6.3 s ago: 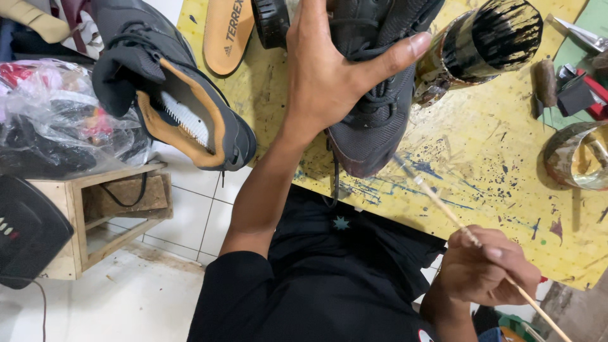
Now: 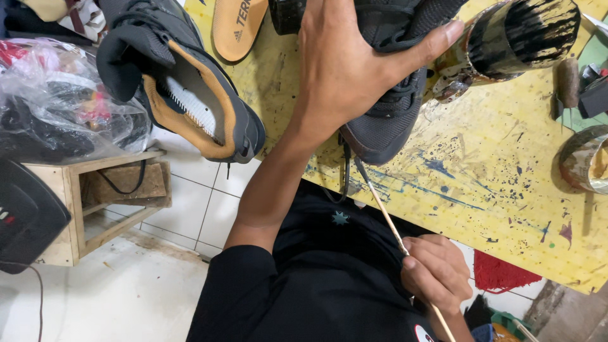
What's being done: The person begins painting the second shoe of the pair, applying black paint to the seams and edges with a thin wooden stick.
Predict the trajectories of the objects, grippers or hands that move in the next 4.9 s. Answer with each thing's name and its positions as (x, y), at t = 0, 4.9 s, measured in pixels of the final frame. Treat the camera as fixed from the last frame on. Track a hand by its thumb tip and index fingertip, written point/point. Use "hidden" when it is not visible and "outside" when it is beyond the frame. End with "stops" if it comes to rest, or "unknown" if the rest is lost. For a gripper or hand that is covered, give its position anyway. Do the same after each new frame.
thin wooden paintbrush: (407, 253) (493, 246)
right hand: (411, 257)/(409, 258) (516, 272)/(510, 260)

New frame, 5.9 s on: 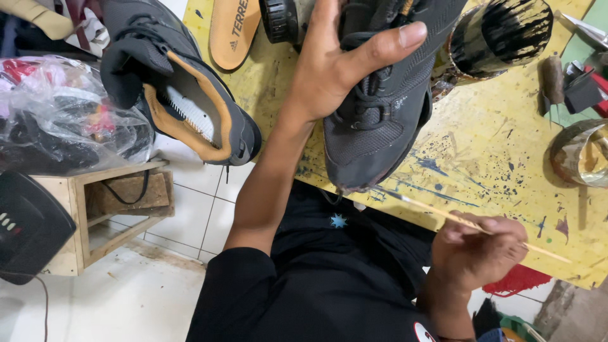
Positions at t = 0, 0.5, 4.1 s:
thin wooden paintbrush: (472, 225) (474, 234) (456, 242)
left hand: (410, 37)/outside (396, 40)/outside unknown
right hand: (507, 240)/(486, 230) (501, 247)/(480, 234) (476, 266)/(472, 251)

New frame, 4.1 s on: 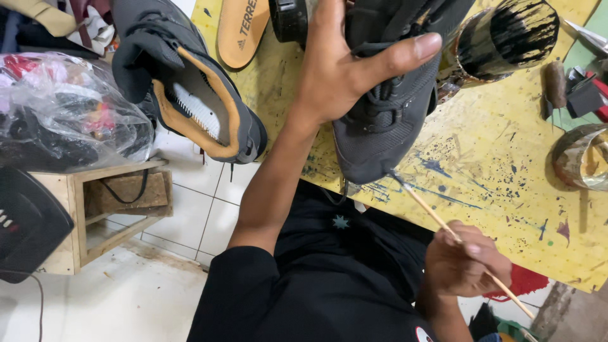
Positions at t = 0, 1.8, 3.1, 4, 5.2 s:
dark gray sneaker with tan lining: hidden (384, 60) (374, 91) (376, 163) (390, 178)
thin wooden paintbrush: (461, 242) (601, 48) outside outside outside
right hand: (480, 266)/(476, 252) outside (595, 27)/(579, 41) outside/(587, 51) outside

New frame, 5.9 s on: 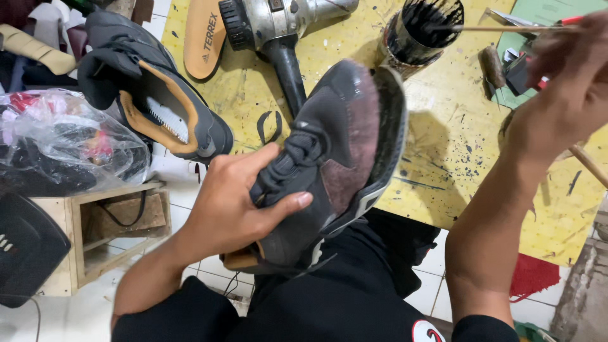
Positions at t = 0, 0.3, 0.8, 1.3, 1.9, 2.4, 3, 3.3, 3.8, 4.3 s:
dark gray sneaker with tan lining: (313, 176) (303, 175) (314, 181) (314, 201) (310, 209) stops
thin wooden paintbrush: (527, 28) (525, 32) (526, 32) (493, 222) (487, 221) (471, 238) (478, 238) (481, 232) (479, 226) (478, 217)
left hand: (311, 195)/(284, 178) (301, 190)/(261, 181) (310, 201)/(278, 181) (305, 217)/(271, 196) (300, 227)/(270, 206) stops
right hand: (605, 29)/(563, 32) (588, 51)/(552, 52) (604, 55)/(565, 52) (566, 237)/(544, 227) (561, 245)/(534, 231) (543, 258)/(521, 245) (549, 261)/(526, 245) (556, 261)/(528, 244) (548, 252)/(525, 238) (549, 243)/(529, 229)

